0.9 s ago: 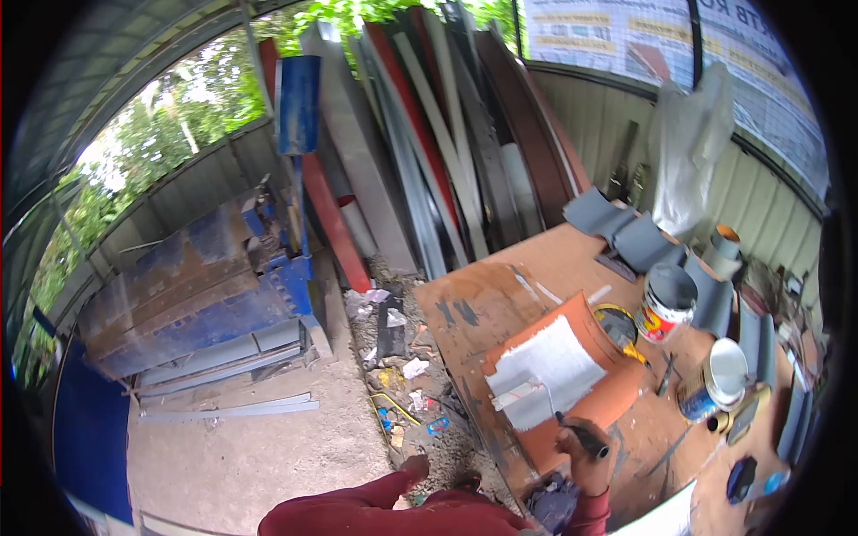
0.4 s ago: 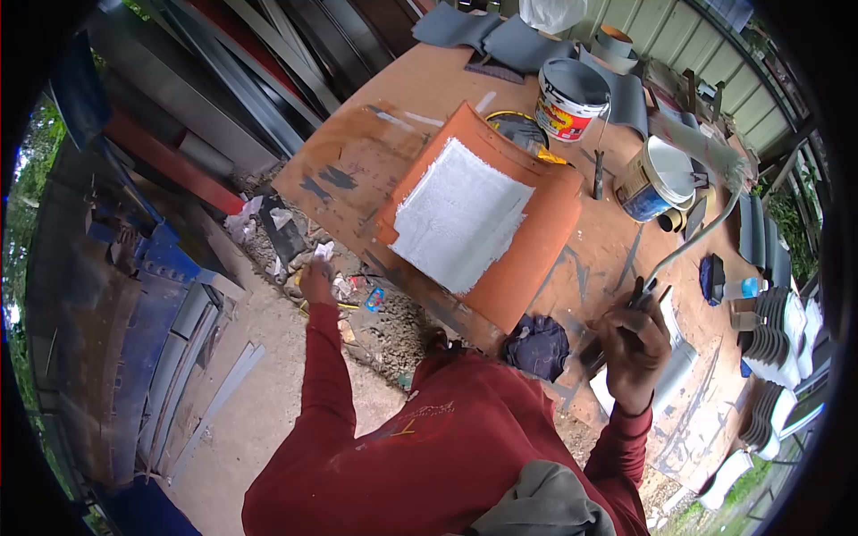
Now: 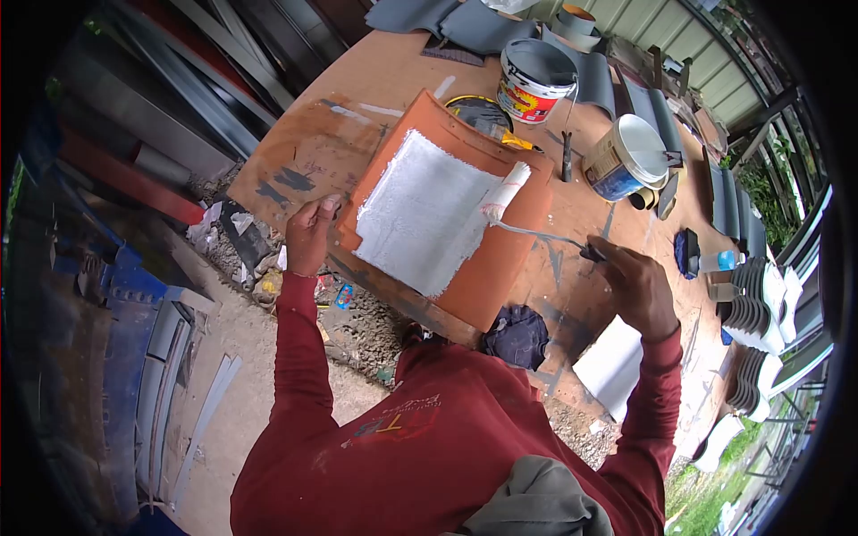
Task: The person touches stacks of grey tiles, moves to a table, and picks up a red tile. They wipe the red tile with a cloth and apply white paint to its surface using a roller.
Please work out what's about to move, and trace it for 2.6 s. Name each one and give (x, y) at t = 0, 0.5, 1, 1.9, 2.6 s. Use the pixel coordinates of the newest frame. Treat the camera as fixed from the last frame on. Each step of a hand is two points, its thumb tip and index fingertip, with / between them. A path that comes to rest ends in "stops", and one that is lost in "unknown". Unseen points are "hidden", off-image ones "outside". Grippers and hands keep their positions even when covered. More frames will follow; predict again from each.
small paint roller: (532, 233) (459, 174) (463, 141) (498, 122) (498, 123)
left hand: (331, 198)/(335, 195) (349, 187)/(342, 195) stops
right hand: (607, 263)/(598, 235) (528, 174)/(519, 167) (526, 164)/(517, 166) (537, 148)/(538, 169) (541, 156)/(536, 169)

